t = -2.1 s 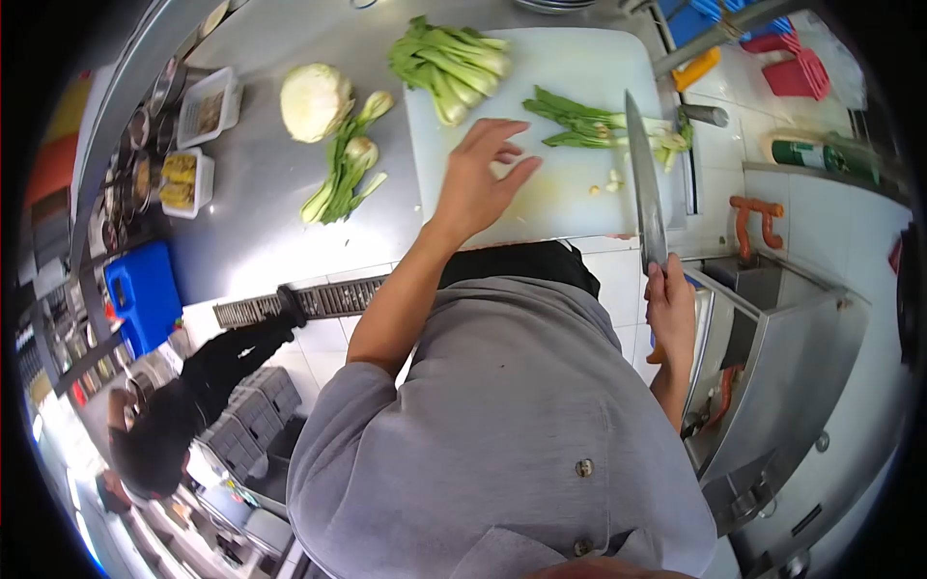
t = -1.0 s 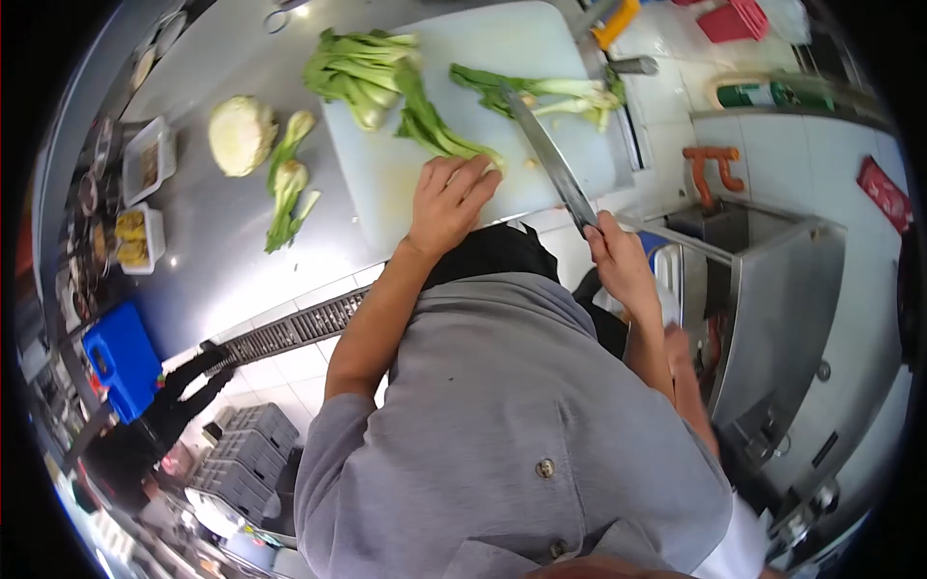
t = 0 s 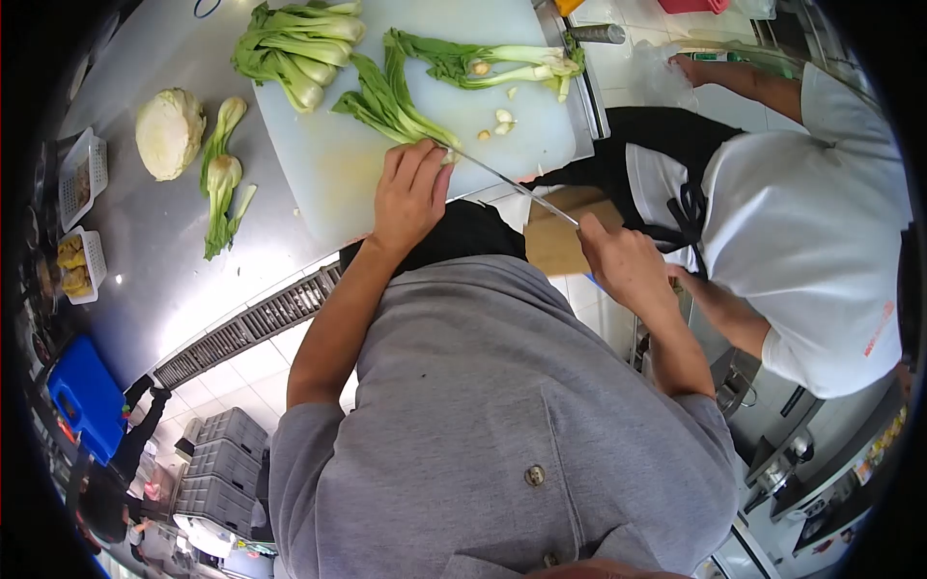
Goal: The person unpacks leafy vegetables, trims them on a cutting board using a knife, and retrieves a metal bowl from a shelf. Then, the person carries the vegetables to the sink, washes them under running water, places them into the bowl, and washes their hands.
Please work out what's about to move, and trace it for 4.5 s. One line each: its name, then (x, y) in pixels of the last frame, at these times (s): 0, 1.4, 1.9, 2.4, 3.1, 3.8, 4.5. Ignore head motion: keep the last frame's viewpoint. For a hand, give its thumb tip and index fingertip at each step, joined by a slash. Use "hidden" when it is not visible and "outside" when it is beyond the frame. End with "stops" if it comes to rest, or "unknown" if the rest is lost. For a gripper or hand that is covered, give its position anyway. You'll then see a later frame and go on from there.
knife with orange handle: (533, 197) (507, 191) (547, 200) (538, 199) (596, 202) (575, 197) (555, 180)
leafy bok choy: (394, 107) (399, 117) (393, 125) (398, 114) (385, 110) (216, 25) hidden
left hand: (446, 169)/(444, 149) (441, 174)/(438, 153) (398, 202)/(401, 176) (346, 227)/(341, 199) (430, 161)/(447, 134) (262, 54)/outside (200, 158)/(191, 142)
right hand: (589, 243)/(594, 234) (549, 224)/(549, 216) (593, 231)/(602, 224) (574, 228)/(586, 229) (618, 249)/(627, 260) (598, 243)/(609, 255) (582, 226)/(596, 238)

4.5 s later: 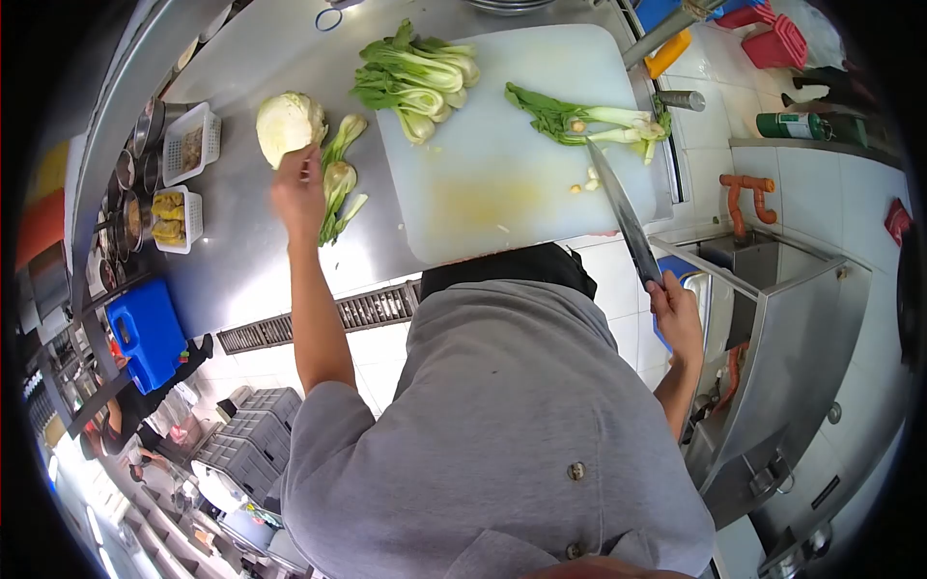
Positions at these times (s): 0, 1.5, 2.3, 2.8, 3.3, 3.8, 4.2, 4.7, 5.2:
knife with orange handle: (633, 237) (581, 239) (572, 256) (604, 224) (596, 213) (584, 240) (575, 252) (576, 249) (582, 218)
slender bok choy: (340, 142) (519, 210) (362, 111) (412, 59) hidden hidden hidden hidden hidden
plump bok choy: (335, 195) (335, 195) (335, 195) (335, 195) (339, 189) (499, 201) (504, 208) (506, 208) (515, 185)
left hand: (320, 161)/(313, 145) (533, 202)/(531, 171) (376, 120)/(373, 79) (399, 97)/(432, 55) (342, 195)/(332, 171) (496, 212)/(492, 186) (518, 213)/(516, 184) (519, 208)/(517, 184) (532, 173)/(521, 146)
right hand: (651, 284)/(662, 297) (607, 290)/(614, 284) (607, 293)/(615, 291) (626, 270)/(636, 274) (621, 259)/(633, 264) (610, 287)/(619, 286) (605, 303)/(614, 302) (609, 300)/(616, 295) (600, 259)/(607, 255)

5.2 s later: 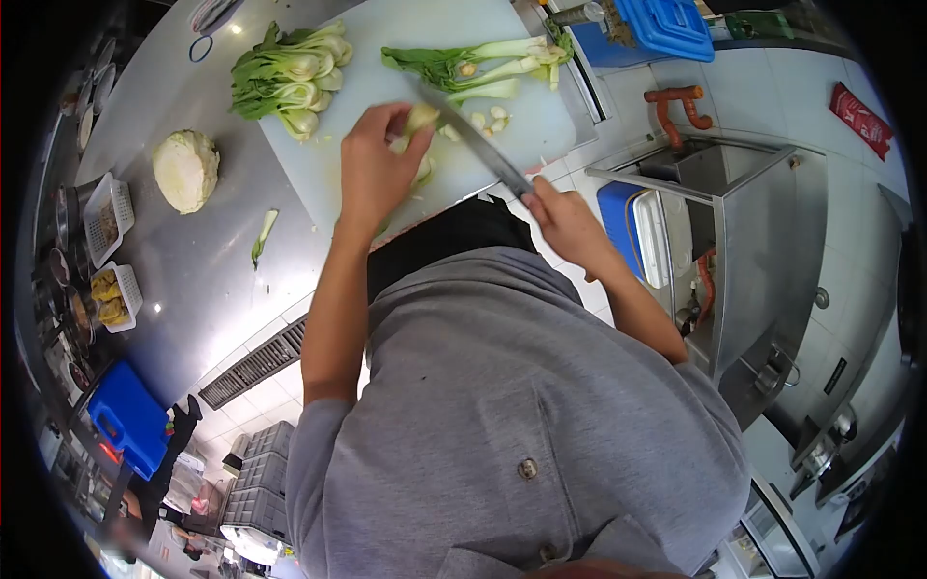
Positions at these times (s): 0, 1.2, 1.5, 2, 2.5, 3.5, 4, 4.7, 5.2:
knife with orange handle: (495, 162) (548, 134) (553, 137) (553, 135) (559, 136) (539, 128) (484, 188) (560, 91) (582, 125)
plump bok choy: (408, 148) (419, 120) (431, 109) (420, 96) (404, 95) (263, 141) (275, 141) stops
bunch of bok choy trimmings: (478, 65) (478, 65) (478, 65) (478, 65) (478, 65) (478, 65) (478, 65) (467, 80) (469, 84)
left hand: (425, 130)/(406, 106) (438, 72)/(440, 72) (444, 57)/(451, 60) (464, 80)/(450, 60) (439, 61)/(434, 70) (281, 163)/(306, 130) (265, 230)/(252, 217) (441, 116)/(394, 83) (432, 67)/(382, 47)
right hand: (527, 199)/(534, 194) (569, 186)/(582, 194) (573, 189)/(583, 197) (571, 187)/(581, 194) (575, 191)/(586, 200) (567, 184)/(581, 191) (528, 216)/(543, 215) (588, 125)/(591, 118) (587, 171)/(591, 160)

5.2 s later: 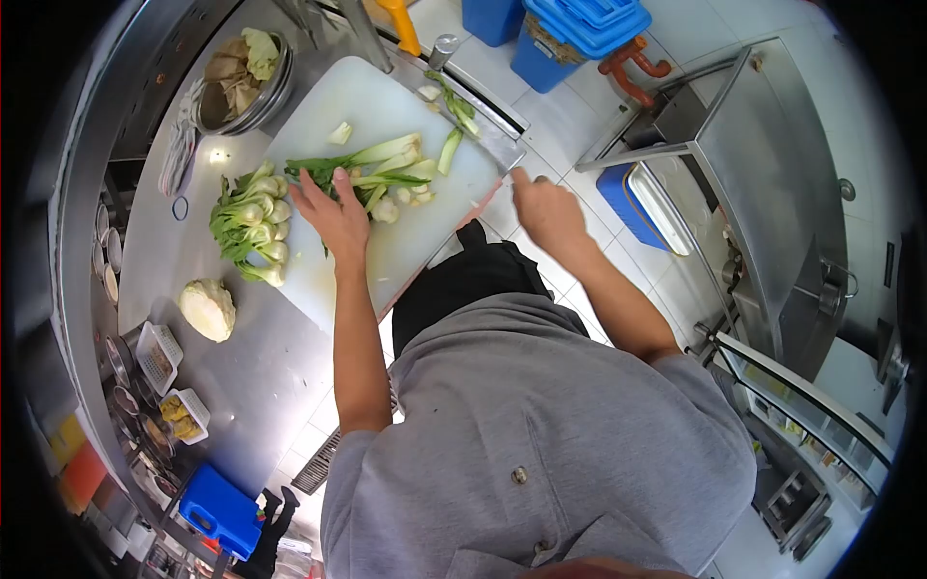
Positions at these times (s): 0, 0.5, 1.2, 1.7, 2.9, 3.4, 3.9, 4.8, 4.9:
knife with orange handle: (495, 152) (556, 157) (526, 168) (477, 161) (312, 184) (241, 99) (327, 113) (463, 185) (472, 181)
bunch of bok choy trimmings: (377, 171) (362, 176) (387, 167) (366, 178) (256, 149) (235, 89) (260, 80) (230, 85) (232, 81)
left hand: (339, 173)/(300, 172) (471, 101)/(442, 76) (377, 147)/(374, 136) (365, 193)/(312, 187) (272, 129)/(228, 114) (210, 70)/(205, 87) (224, 71)/(216, 83) (248, 121)/(245, 100) (247, 110)/(243, 100)
right hand: (519, 192)/(520, 180) (573, 201)/(579, 203) (554, 211)/(561, 211) (498, 179)/(504, 186) (317, 191)/(322, 197) (234, 100)/(252, 106) (341, 126)/(357, 138) (488, 219)/(497, 221) (496, 218)/(507, 223)

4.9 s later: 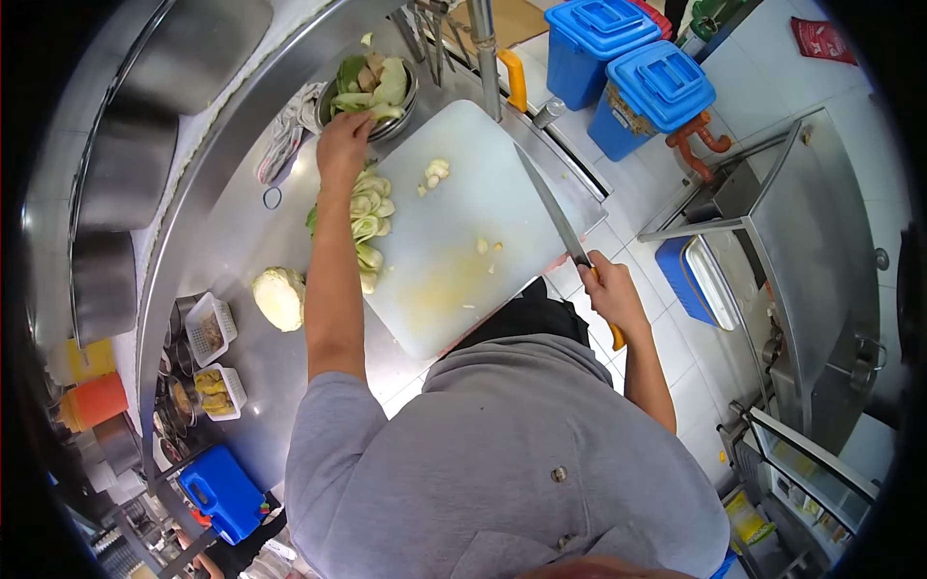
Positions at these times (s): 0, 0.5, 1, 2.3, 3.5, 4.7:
knife with orange handle: (565, 232) (562, 233) (558, 247) (420, 143) hidden (485, 201)
pile of bok choy: (365, 217) (365, 217) (365, 217) (365, 217) (331, 245) (361, 283)
bunch of bok choy trimmings: (362, 93) (366, 95) (341, 117) stops
left hand: (374, 124)/(370, 113) (355, 99)/(350, 85) (493, 259)/(485, 229) (354, 73)/(339, 58) (365, 277)/(354, 278) (393, 295)/(373, 295)
right hand: (581, 267)/(588, 273) (576, 265)/(584, 266) (577, 275)/(584, 278) (428, 158)/(439, 166) (323, 197)/(334, 177) (380, 255)/(405, 221)

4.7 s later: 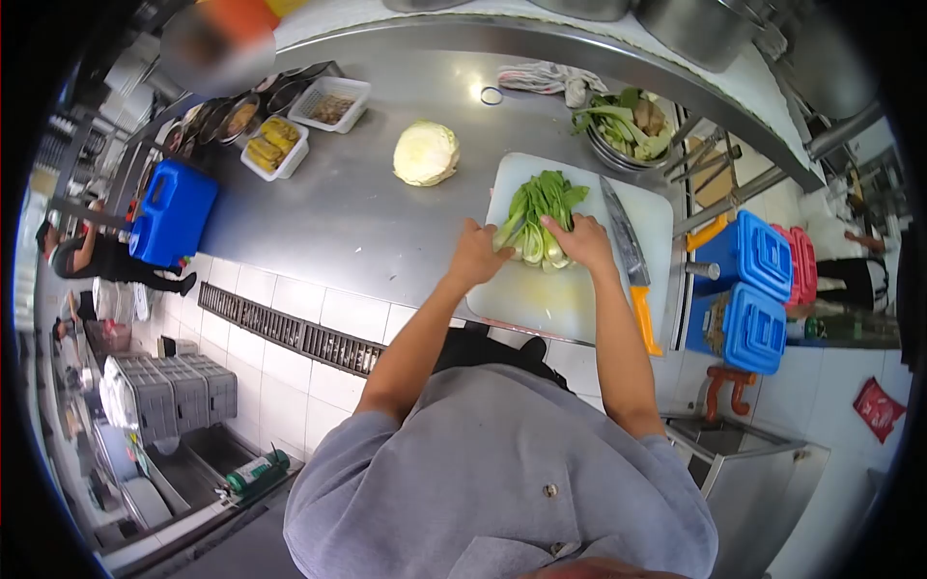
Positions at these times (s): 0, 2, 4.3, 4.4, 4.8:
pile of bok choy: (542, 220) (369, 219) stops
left hand: (511, 250)/(494, 234) (58, 242)/(56, 239) unknown

